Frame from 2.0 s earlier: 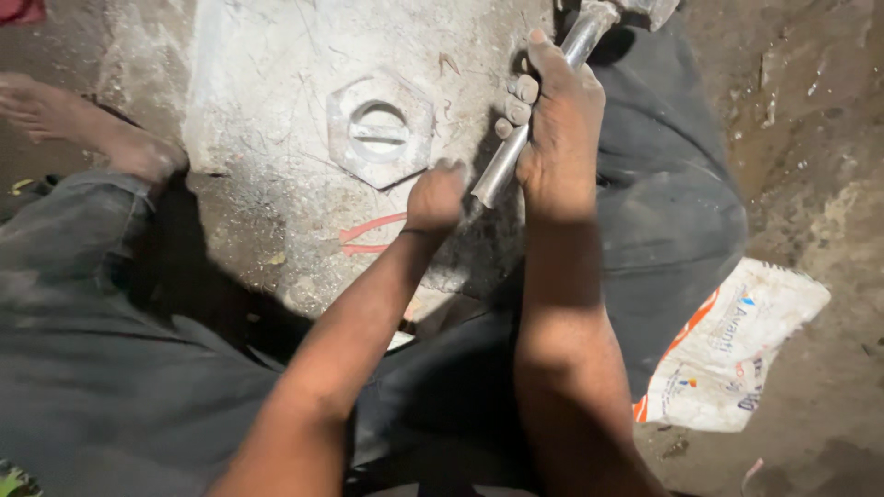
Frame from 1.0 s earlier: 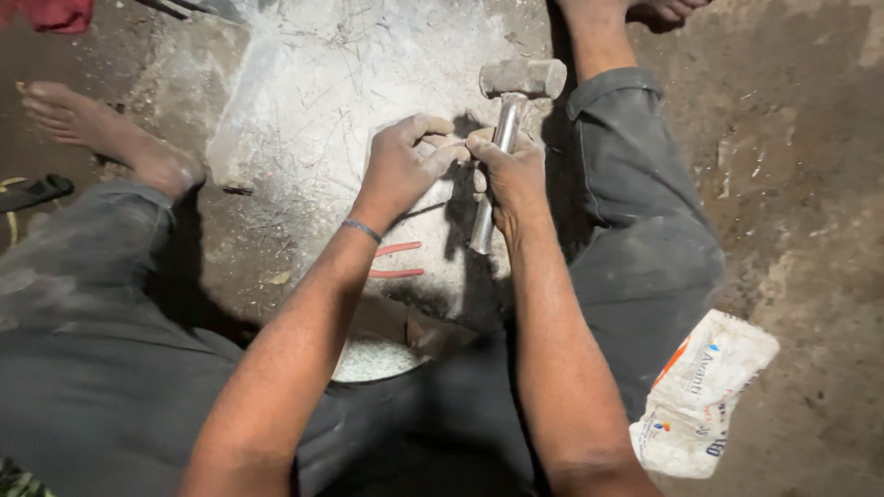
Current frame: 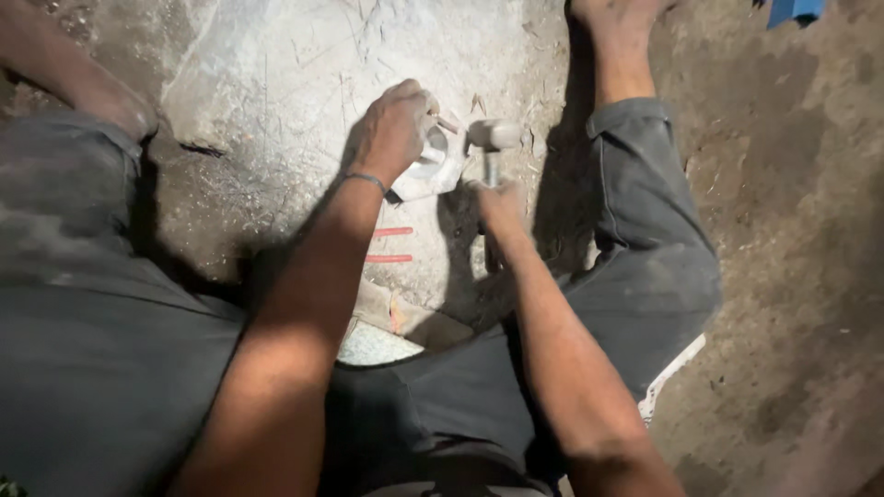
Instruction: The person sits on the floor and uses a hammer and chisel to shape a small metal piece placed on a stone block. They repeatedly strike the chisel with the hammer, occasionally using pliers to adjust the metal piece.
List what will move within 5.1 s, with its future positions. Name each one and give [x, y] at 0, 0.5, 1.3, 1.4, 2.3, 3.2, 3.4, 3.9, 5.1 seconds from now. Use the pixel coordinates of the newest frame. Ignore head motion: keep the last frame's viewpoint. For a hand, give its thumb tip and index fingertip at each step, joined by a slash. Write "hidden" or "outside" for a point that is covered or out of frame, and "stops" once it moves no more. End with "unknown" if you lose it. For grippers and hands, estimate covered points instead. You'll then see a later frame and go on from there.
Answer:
steel-handled hammer: [493, 166] [484, 148] [474, 155] [475, 150] [476, 140] [471, 139] [470, 140] [488, 109] [476, 109]
small copper piece: [445, 124] [442, 118] [432, 120] [433, 115] [431, 120] [435, 117] [435, 112] [415, 97] [406, 101]
left hand: [429, 114]/[432, 108] [433, 112]/[433, 109] [426, 116]/[433, 105] [432, 120]/[432, 107] [426, 117]/[428, 104] [433, 132]/[421, 130] [431, 123]/[420, 123] [408, 107]/[402, 103] [397, 111]/[393, 105]
right hand: [467, 173]/[475, 189] [460, 165]/[473, 172] [462, 169]/[477, 180] [458, 173]/[475, 186] [458, 160]/[469, 169] [452, 163]/[454, 177] [449, 162]/[454, 176] [462, 136]/[468, 146] [450, 123]/[455, 122]

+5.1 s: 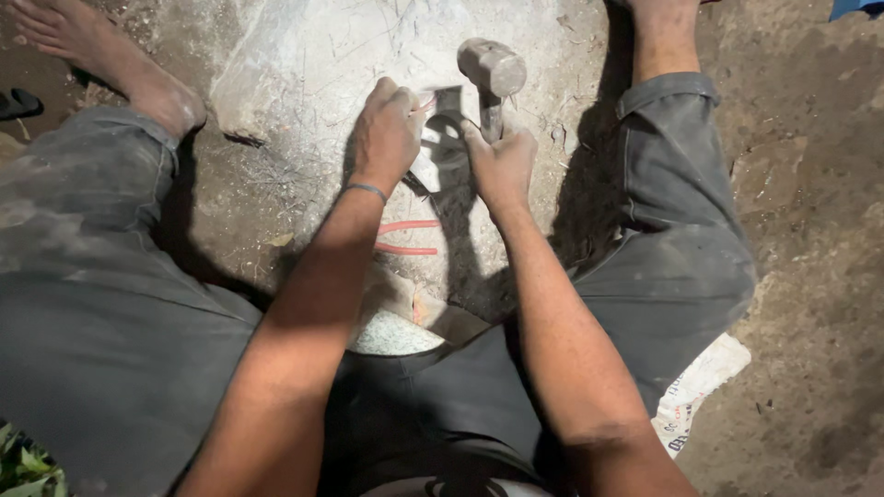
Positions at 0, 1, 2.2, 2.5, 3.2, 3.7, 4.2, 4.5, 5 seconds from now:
steel-handled hammer: [492, 110] [505, 169] [480, 209] [480, 209] [480, 209] [480, 209] [480, 209] [519, 197] [535, 181]
small copper piece: [425, 105] [417, 121] hidden hidden [488, 131] [482, 145] [447, 124] [417, 132] [421, 136]
right hand: [467, 125]/[473, 124] [491, 160]/[512, 163] [479, 172]/[483, 167] [491, 183]/[493, 178] [483, 172]/[489, 170] [507, 146]/[500, 148] [526, 158]/[522, 162] [513, 191]/[511, 203] [529, 170]/[525, 181]

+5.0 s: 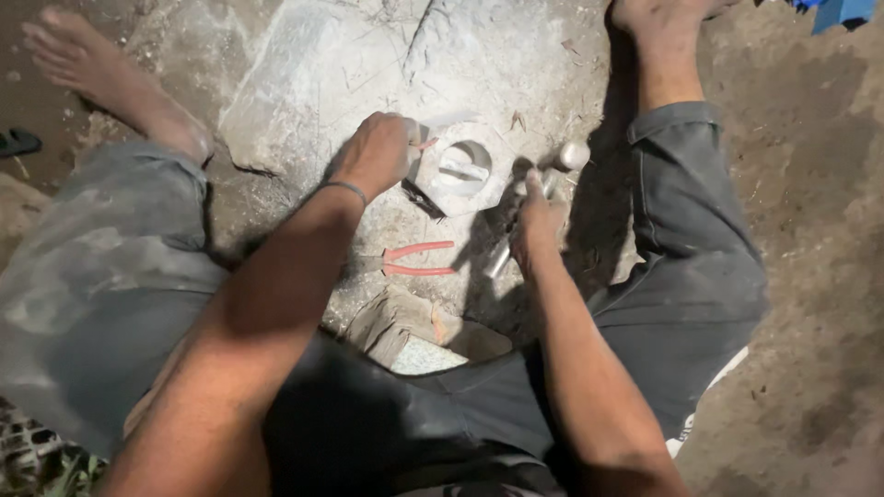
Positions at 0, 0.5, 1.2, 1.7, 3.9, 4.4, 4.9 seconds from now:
steel-handled hammer: [544, 188] [528, 175] [555, 179] [527, 185] [448, 271] stops
small copper piece: [427, 142] [440, 138] [430, 143] [437, 141] [514, 139] [479, 173] [473, 201]
right hand: [532, 174]/[528, 185] [510, 165]/[507, 186] [522, 174]/[523, 199] [497, 187]/[493, 194] [502, 169]/[505, 173] [490, 181]/[499, 182] [471, 190]/[480, 185]

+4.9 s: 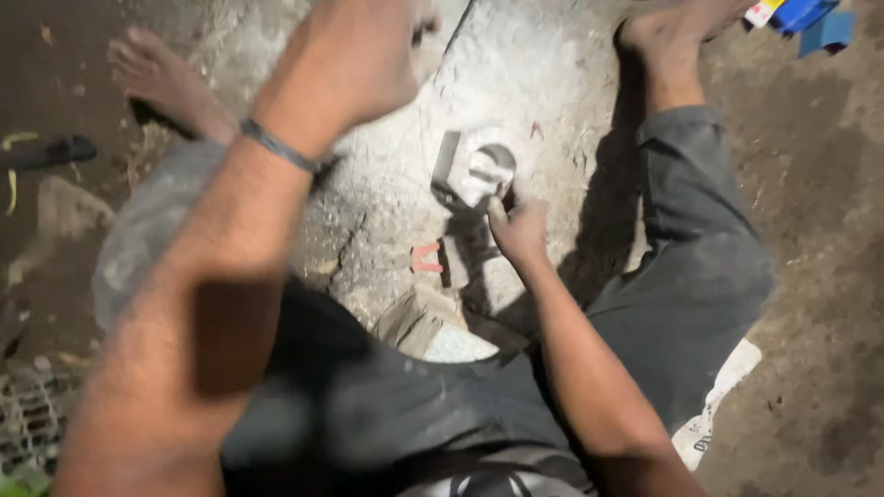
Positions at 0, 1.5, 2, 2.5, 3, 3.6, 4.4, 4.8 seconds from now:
red-handled pliers: [418, 258] [425, 242] [426, 222] [521, 169] [518, 163] [504, 173] stops
small copper piece: [499, 189] [490, 90] [508, 60] [510, 65] [514, 95] [511, 89] [504, 81] [502, 89]
left hand: [414, 47]/[439, 31] [497, 56]/[502, 76] [505, 88]/[521, 43] [499, 93]/[511, 74] [500, 112]/[512, 101] [507, 111]/[512, 91] [500, 108]/[498, 80] [495, 108]/[498, 78]
right hand: [498, 179]/[506, 174] [407, 253]/[406, 240] [421, 230]/[431, 213] [503, 202]/[493, 216] [508, 199]/[513, 191] [496, 208]/[503, 197] [500, 203]/[510, 196] [495, 208]/[507, 197]

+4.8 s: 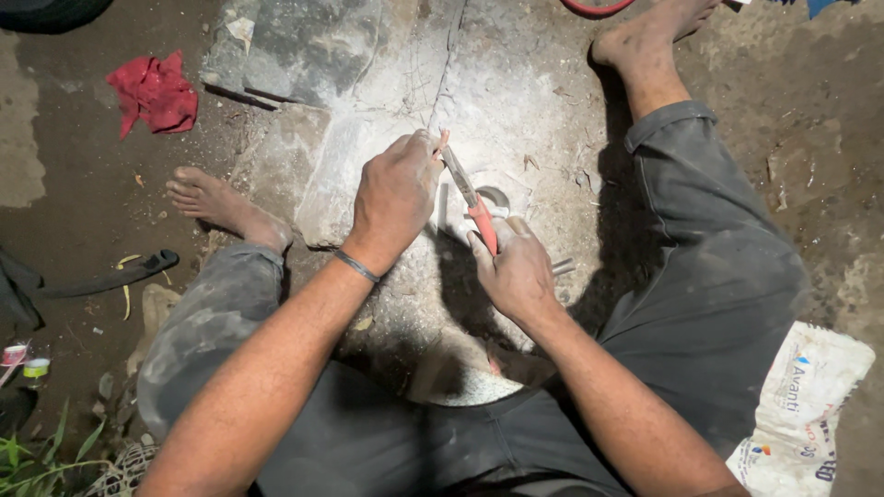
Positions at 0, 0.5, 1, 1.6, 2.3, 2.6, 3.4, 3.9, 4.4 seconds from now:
steel-handled hammer: [561, 268] [561, 268] [561, 268] [561, 268] [511, 272] [521, 273] [496, 220] [504, 212] [497, 213]
red-handled pliers: [475, 206] [478, 201] [466, 217] [487, 202] [445, 298] stops
small copper piece: [442, 141] [446, 127] [452, 133] [451, 141] [440, 176] [453, 193] stops
left hand: [436, 159]/[431, 135] [434, 142]/[440, 135] [428, 140]/[447, 136] [435, 152]/[447, 148] [440, 179]/[433, 180] [441, 187]/[446, 187] [443, 192]/[449, 191] stops
right hand: [473, 239]/[485, 226] [470, 240]/[476, 246] [462, 254]/[461, 273] [476, 238]/[479, 230] [507, 274]/[508, 258] [516, 277]/[515, 270] [485, 228]/[488, 223] [494, 220]/[497, 223] [488, 222]/[496, 231]

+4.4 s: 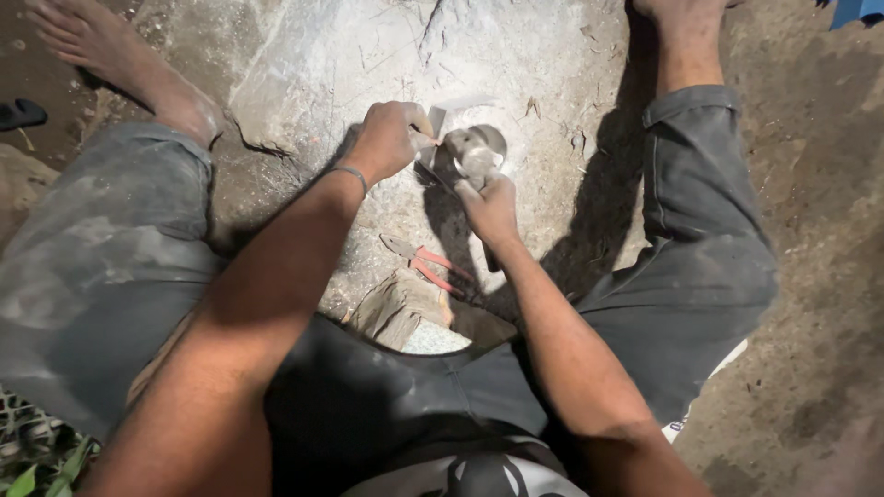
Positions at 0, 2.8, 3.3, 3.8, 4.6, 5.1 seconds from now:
steel-handled hammer: [479, 177] [446, 227] stops
small copper piece: [431, 139] hidden hidden [498, 155] [515, 158] [510, 161]
right hand: [464, 184]/[469, 195] [529, 155]/[527, 152] [519, 154]/[527, 144] [499, 162]/[504, 159] [512, 173]/[537, 169] [531, 157]/[519, 156]

